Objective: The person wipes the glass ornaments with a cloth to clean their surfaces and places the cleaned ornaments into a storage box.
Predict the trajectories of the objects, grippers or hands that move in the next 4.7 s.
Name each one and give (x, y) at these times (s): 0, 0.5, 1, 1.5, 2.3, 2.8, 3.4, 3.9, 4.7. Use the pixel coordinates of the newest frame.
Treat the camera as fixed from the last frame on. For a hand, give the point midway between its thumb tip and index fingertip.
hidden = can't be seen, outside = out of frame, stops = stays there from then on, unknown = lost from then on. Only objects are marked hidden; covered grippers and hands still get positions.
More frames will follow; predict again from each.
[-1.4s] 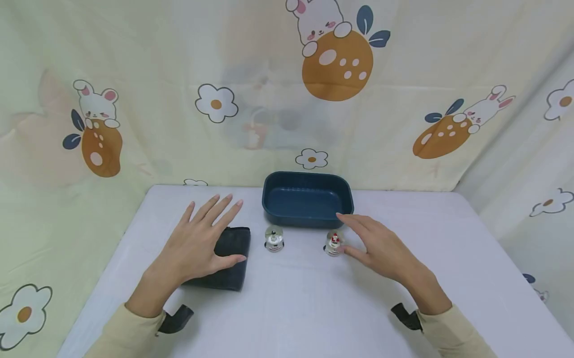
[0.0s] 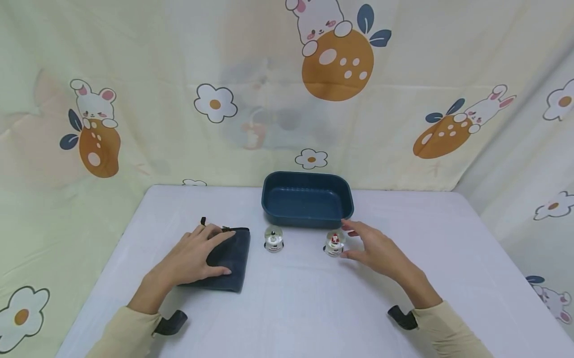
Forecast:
dark gray cloth: (218, 260) (219, 260) (221, 262) (219, 262) (213, 250) (219, 244) (230, 236) (242, 230) (272, 222)
snow globe with red Santa: (334, 243) (334, 243) (335, 244) (335, 243) (337, 244) (337, 242) (334, 231) (327, 220) (308, 213)
left hand: (244, 249) (247, 252) (247, 253) (241, 249) (233, 231) (235, 225) (243, 219) (254, 214) (280, 206)
right hand: (350, 236) (347, 239) (342, 240) (341, 240) (343, 242) (342, 238) (337, 227) (328, 214) (311, 212)

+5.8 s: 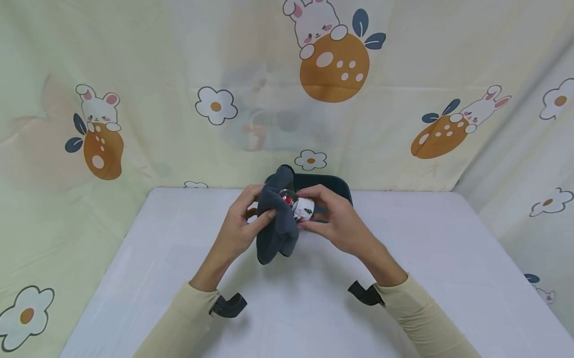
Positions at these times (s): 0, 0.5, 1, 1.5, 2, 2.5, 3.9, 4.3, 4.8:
right hand: (307, 210) (309, 200) (307, 199) (305, 196) (307, 195) (308, 195) (306, 202) (306, 201) (304, 198)

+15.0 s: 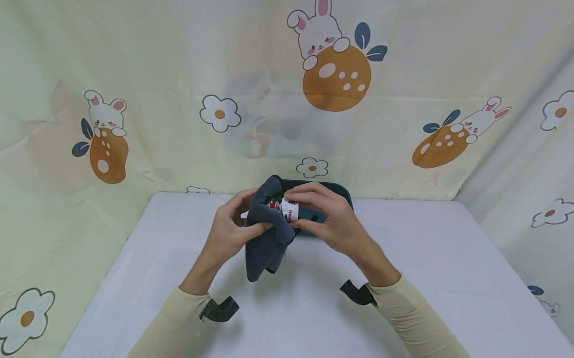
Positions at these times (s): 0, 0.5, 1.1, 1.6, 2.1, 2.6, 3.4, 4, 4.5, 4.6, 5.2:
right hand: (299, 212) (302, 209) (301, 208) (302, 203) (302, 200) (302, 206) (301, 211) (301, 209) (303, 200) (303, 200) (303, 205)

